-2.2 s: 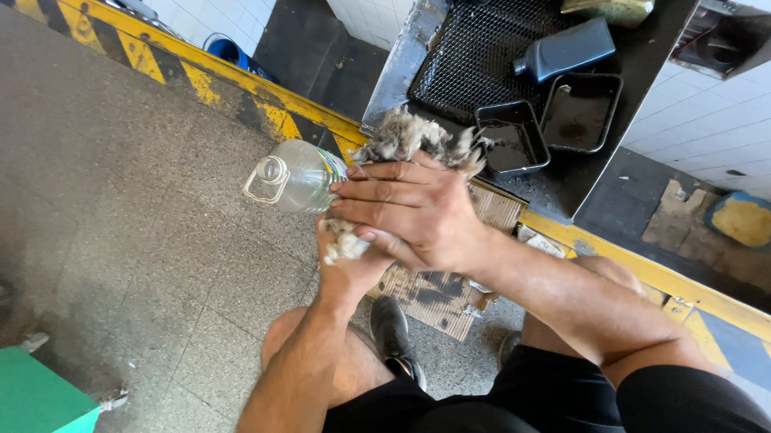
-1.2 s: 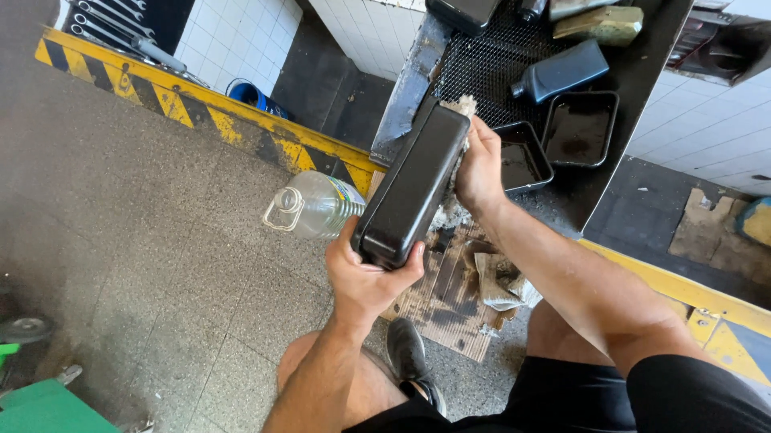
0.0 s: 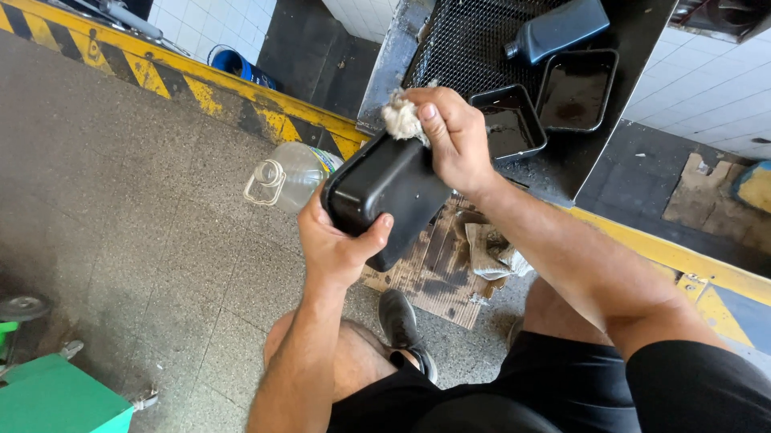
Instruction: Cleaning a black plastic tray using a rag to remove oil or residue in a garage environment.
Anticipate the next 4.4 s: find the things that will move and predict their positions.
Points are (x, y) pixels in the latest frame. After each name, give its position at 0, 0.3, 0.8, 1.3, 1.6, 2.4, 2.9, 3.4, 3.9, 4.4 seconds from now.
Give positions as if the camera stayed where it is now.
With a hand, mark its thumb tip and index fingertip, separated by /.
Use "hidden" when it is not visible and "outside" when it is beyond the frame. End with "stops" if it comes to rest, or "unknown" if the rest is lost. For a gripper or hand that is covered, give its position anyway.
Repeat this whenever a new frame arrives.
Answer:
small black plastic tray: (388, 196) (374, 187) (383, 185) (358, 176) (401, 172) (410, 159) (412, 150) (375, 158) (388, 190) (382, 206)
off-white cotton waste rag: (406, 118) (414, 100) (442, 210) (400, 138) (380, 148) (381, 147) (380, 152) (428, 126) (377, 141) (396, 163)
left hand: (390, 220)/(368, 192) (350, 210)/(325, 174) (317, 179)/(326, 180) (296, 179)/(288, 147) (339, 180)/(337, 144) (362, 174)/(349, 140) (369, 168)/(356, 130) (316, 170)/(312, 136) (322, 185)/(327, 148) (348, 211)/(332, 182)
right hand: (428, 104)/(405, 100) (433, 95)/(400, 96) (441, 265)/(417, 242) (425, 146)/(413, 97) (375, 154)/(369, 115) (374, 142)/(411, 99) (380, 144)/(414, 83) (461, 99)/(437, 62) (378, 139)/(359, 92) (402, 175)/(391, 153)

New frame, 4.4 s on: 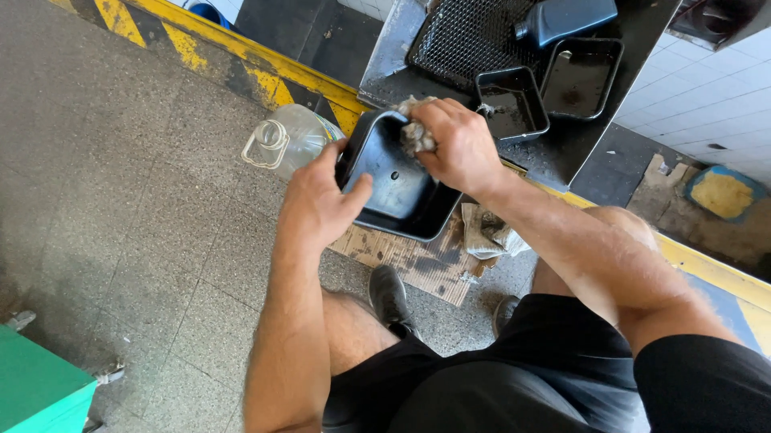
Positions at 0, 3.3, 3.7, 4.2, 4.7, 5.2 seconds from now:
small black plastic tray: (398, 174) (361, 203) (404, 173) stops
oily black plastic tray: (512, 105) (512, 105) (512, 105) (522, 96) (500, 30) (475, 24)
off-white cotton waste rag: (418, 130) hidden (483, 243) (567, 230) (557, 237) (554, 237)
left hand: (370, 174)/(350, 144) (368, 261)/(358, 268) (425, 229)/(410, 242) (518, 147)/(517, 144) (471, 49)/(473, 47) (444, 39)/(445, 38)

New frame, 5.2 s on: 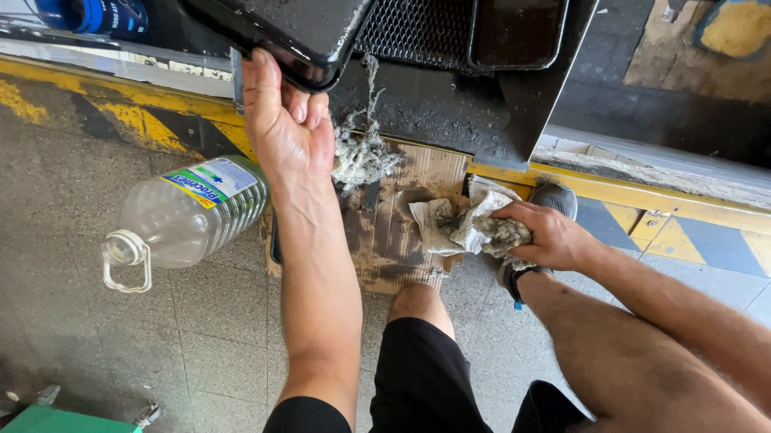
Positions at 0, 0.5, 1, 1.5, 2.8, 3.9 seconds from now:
oily black plastic tray: (289, 26) (301, 53) (417, 117) (427, 171) (444, 160) (405, 232)
off-white cotton waste rag: (506, 232) (507, 229) (552, 201) (532, 184) (505, 150) (438, 198)
grey stringy cotton waste rag: (361, 156) (361, 156) (361, 156) (361, 156) (370, 197) (300, 192)
left hand: (257, 59)/(261, 53) (263, 65)/(267, 61) (401, 176)/(404, 175) (388, 214)/(393, 205) (353, 211)/(360, 194) (294, 217)/(296, 207)
right hand: (512, 252)/(494, 215) (515, 248)/(500, 211) (583, 178)/(548, 180) (543, 185)/(528, 154) (508, 166)/(517, 148) (453, 208)/(445, 183)

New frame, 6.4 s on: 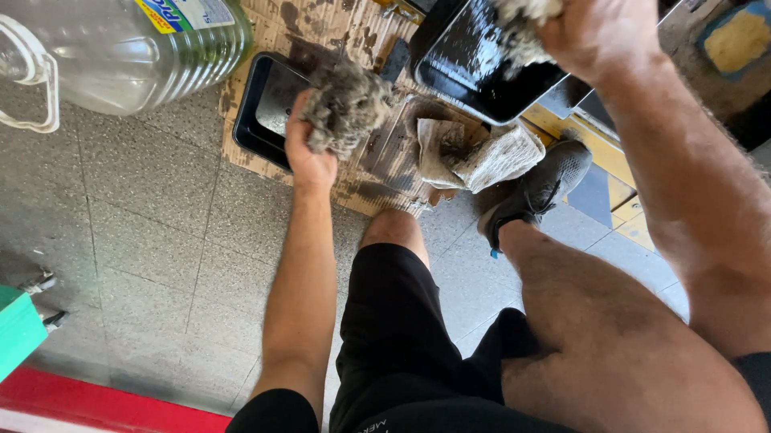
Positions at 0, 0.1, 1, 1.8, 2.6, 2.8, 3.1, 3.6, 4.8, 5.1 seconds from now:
off-white cotton waste rag: hidden (463, 39) hidden (505, 36) hidden hidden hidden hidden hidden hidden
grey stringy cotton waste rag: (345, 106) (358, 80) (399, 71) (380, 65) hidden hidden hidden hidden hidden hidden
left hand: (320, 117)/(331, 95) (353, 110)/(345, 69) (422, 93)/(398, 67) (404, 100)/(387, 81) unknown

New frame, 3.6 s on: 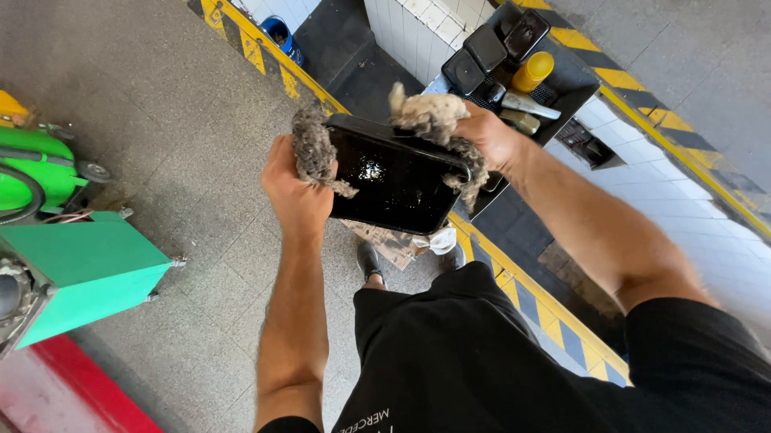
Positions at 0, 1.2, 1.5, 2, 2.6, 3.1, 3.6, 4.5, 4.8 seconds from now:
oily black plastic tray: (392, 177) (416, 119) (411, 138) (420, 158) (395, 173) (394, 166) (412, 172) (406, 148) (418, 137)
off-white cotton waste rag: (434, 123) (529, 118) (504, 96) (465, 88) (456, 99) (409, 129) (423, 133) (401, 188) (371, 166)
grey stringy cotton waste rag: (314, 148) (320, 116) (322, 130) (358, 157) (297, 186) (321, 188) (350, 193) (303, 174) (305, 167)
left hand: (333, 154)/(320, 144) (345, 125)/(339, 118) (350, 138)/(339, 127) (344, 187)/(340, 143) (338, 184)/(318, 187) (358, 195)/(357, 202) (381, 194)/(372, 202) (344, 165)/(320, 152) (345, 161)/(320, 133)
right hand: (439, 131)/(406, 109) (509, 104)/(500, 98) (466, 122)/(498, 51) (457, 120)/(452, 84) (434, 118)/(434, 74) (426, 135)/(425, 101) (433, 140)/(435, 107) (417, 178)/(402, 173) (387, 176)/(366, 170)

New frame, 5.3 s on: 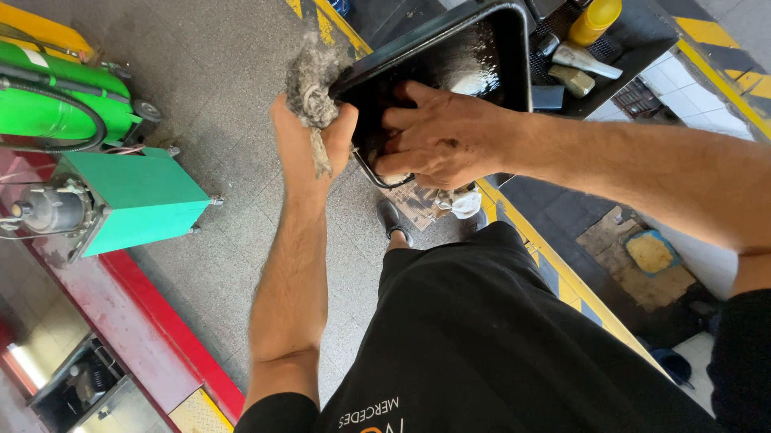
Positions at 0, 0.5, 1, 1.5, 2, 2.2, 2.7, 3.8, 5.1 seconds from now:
oily black plastic tray: (436, 87) (438, 87) (443, 130) (449, 150) (430, 114) (421, 106) (395, 55) outside (426, 106)
off-white cotton waste rag: (395, 162) (424, 110) (418, 130) (435, 126) (454, 81) (453, 60) (413, 35) (377, 66) hidden
grey stringy cotton waste rag: (313, 87) (332, 86) (350, 103) (371, 115) (351, 106) (340, 103) (306, 45) outside (343, 102)
left hand: (345, 106)/(329, 111) (359, 106)/(344, 133) (368, 126)/(362, 144) (385, 141)/(366, 160) (367, 141)/(361, 158) (358, 130)/(346, 150) (331, 65)/(316, 80) outside (364, 119)/(360, 118)
right hand: (416, 175)/(398, 168) (447, 157)/(419, 153) (426, 156)/(394, 173) (429, 160)/(399, 167) (457, 107)/(465, 44) (432, 150)/(434, 47) (412, 112)/outside (372, 88)/(359, 55) unknown

